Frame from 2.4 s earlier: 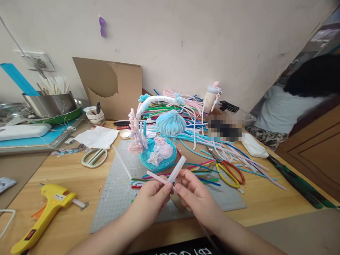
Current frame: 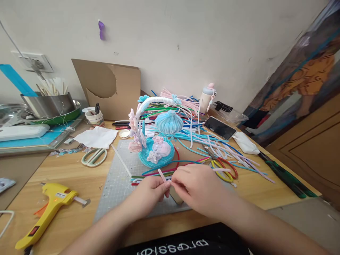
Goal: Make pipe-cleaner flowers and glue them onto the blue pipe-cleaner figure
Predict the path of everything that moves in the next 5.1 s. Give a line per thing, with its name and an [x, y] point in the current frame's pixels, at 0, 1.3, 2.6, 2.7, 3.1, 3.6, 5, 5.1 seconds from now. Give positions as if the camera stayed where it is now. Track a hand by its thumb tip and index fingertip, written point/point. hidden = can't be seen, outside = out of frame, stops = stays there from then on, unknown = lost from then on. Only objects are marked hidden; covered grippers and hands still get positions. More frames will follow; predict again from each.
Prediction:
pale pink pipe cleaner: [167, 181] [173, 189] [165, 177] [168, 181] [165, 169] [165, 175] [165, 173] [171, 178]
pair of translucent glue sticks: hidden [175, 189] [161, 179] [162, 183] [162, 178] [159, 189] [163, 187] [163, 189]
left hand: [174, 181]/[168, 197] [176, 188]/[169, 207] [163, 176]/[160, 196] [165, 179]/[165, 203] [169, 167]/[167, 173] [167, 165]/[164, 172] [167, 172]/[165, 177] [166, 170]/[163, 176]
right hand: [176, 183]/[177, 187] [174, 190]/[178, 190] [167, 177]/[156, 180] [171, 181]/[161, 189] [167, 173]/[168, 185] [166, 177]/[166, 183] [166, 175]/[173, 183] [169, 171]/[173, 185]

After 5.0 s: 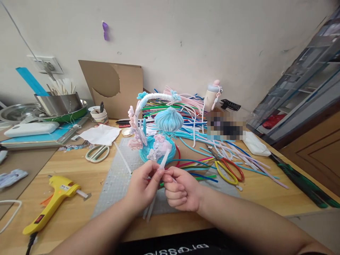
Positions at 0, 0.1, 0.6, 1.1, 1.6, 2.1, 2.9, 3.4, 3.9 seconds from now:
pale pink pipe cleaner: [162, 171] [168, 177] [167, 178] [162, 175] [163, 171] [167, 165] [181, 155] [170, 173] [170, 160]
pair of translucent glue sticks: [156, 184] [156, 187] [154, 194] [152, 192] [155, 187] [160, 174] [134, 168] [114, 167] [114, 167]
left hand: [164, 170]/[162, 176] [163, 167]/[159, 174] [165, 166]/[160, 174] [161, 163]/[158, 170] [165, 170]/[163, 177] [167, 170]/[161, 176] [129, 179]/[126, 188] [160, 178]/[161, 158] [164, 157]/[164, 160]
right hand: [163, 173]/[170, 182] [166, 169]/[170, 184] [165, 175]/[164, 182] [168, 174]/[167, 166] [162, 176]/[167, 180] [165, 169]/[165, 169] [176, 154]/[173, 154] [169, 178]/[156, 164] [175, 159]/[170, 158]

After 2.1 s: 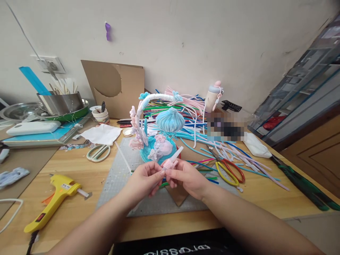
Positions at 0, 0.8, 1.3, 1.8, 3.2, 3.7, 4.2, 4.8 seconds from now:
pale pink pipe cleaner: [168, 165] [183, 155] [171, 173] [171, 160] [169, 166] stops
pair of translucent glue sticks: [161, 174] [135, 168] [115, 166] stops
left hand: [168, 170]/[162, 176] [130, 178]/[127, 187] [161, 178]/[162, 158] [165, 158]/[165, 160] [168, 168]/[170, 167] [168, 169]/[167, 162] [165, 169]/[167, 162] [168, 167]/[165, 165]
right hand: [166, 169]/[166, 169] [177, 154]/[174, 154] [170, 178]/[157, 164] [176, 159]/[171, 158] [171, 169]/[176, 163] [173, 174]/[176, 165] [170, 165]/[180, 159] [169, 164]/[177, 159]

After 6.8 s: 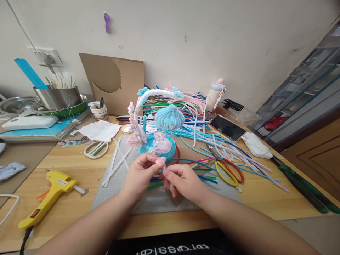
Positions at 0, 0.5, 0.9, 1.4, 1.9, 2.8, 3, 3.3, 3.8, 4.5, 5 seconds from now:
left hand: [165, 162]/[159, 165] [166, 166]/[163, 166] [159, 159]/[157, 163] [162, 161]/[157, 161] [170, 169]/[169, 165] [168, 170]/[162, 175] [168, 175]/[163, 179] [169, 171]/[169, 171] [166, 169]/[166, 168] [166, 165]/[164, 164] [165, 164]/[162, 167]
right hand: [164, 168]/[166, 182] [166, 165]/[169, 180] [169, 172]/[175, 188] [164, 167]/[165, 177] [164, 170]/[165, 177] [168, 166]/[170, 168] [166, 175]/[161, 158] [166, 172]/[159, 165] [170, 162]/[165, 164] [167, 168]/[162, 169] [167, 169]/[166, 174]

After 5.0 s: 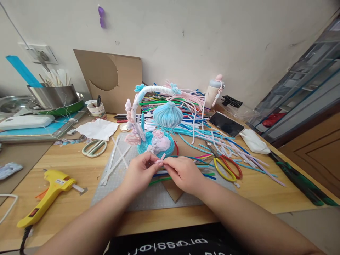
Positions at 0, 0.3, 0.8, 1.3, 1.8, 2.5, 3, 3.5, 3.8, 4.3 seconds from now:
pale pink pipe cleaner: [160, 162] [161, 163] [162, 165] [162, 165] [163, 168] [161, 162] [164, 165] [163, 165] [164, 168] [166, 166]
left hand: [164, 162]/[160, 165] [164, 163]/[160, 166] [165, 167]/[161, 170] [163, 165]/[160, 169] [165, 168]/[163, 172] [163, 160]/[160, 166] [163, 163]/[164, 168] [166, 163]/[163, 168] [168, 170]/[165, 173] [163, 160]/[159, 168]
right hand: [166, 166]/[165, 172] [168, 169]/[168, 176] [168, 166]/[165, 162] [168, 167]/[165, 169] [165, 166]/[169, 176] [169, 166]/[164, 167] [168, 167]/[164, 169] [166, 167]/[167, 174] [165, 168]/[170, 172] [165, 173]/[162, 165]

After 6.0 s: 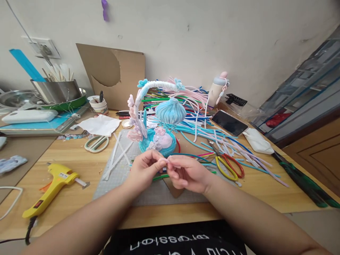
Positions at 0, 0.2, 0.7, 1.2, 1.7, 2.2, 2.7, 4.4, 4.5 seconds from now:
pale pink pipe cleaner: [165, 161] [163, 157] [164, 163] [168, 161] [163, 154] [176, 163] [208, 146] [215, 148] [215, 147]
red and yellow handled scissors: [222, 159] [222, 159] [222, 159] [222, 159] [222, 151] [236, 156] [254, 180] hidden [233, 158]
left hand: [167, 161]/[163, 165] [163, 155]/[159, 162] [169, 162]/[164, 167] [164, 167]/[169, 170] [163, 155]/[161, 159] [180, 163]/[175, 164] [206, 149]/[211, 148] [219, 139]/[216, 140] [219, 140]/[217, 142]
right hand: [169, 158]/[170, 168] [170, 161]/[168, 156] [171, 164]/[167, 167] [170, 166]/[174, 169] [212, 155]/[214, 162] [237, 162]/[233, 159] [254, 173]/[236, 182] unknown

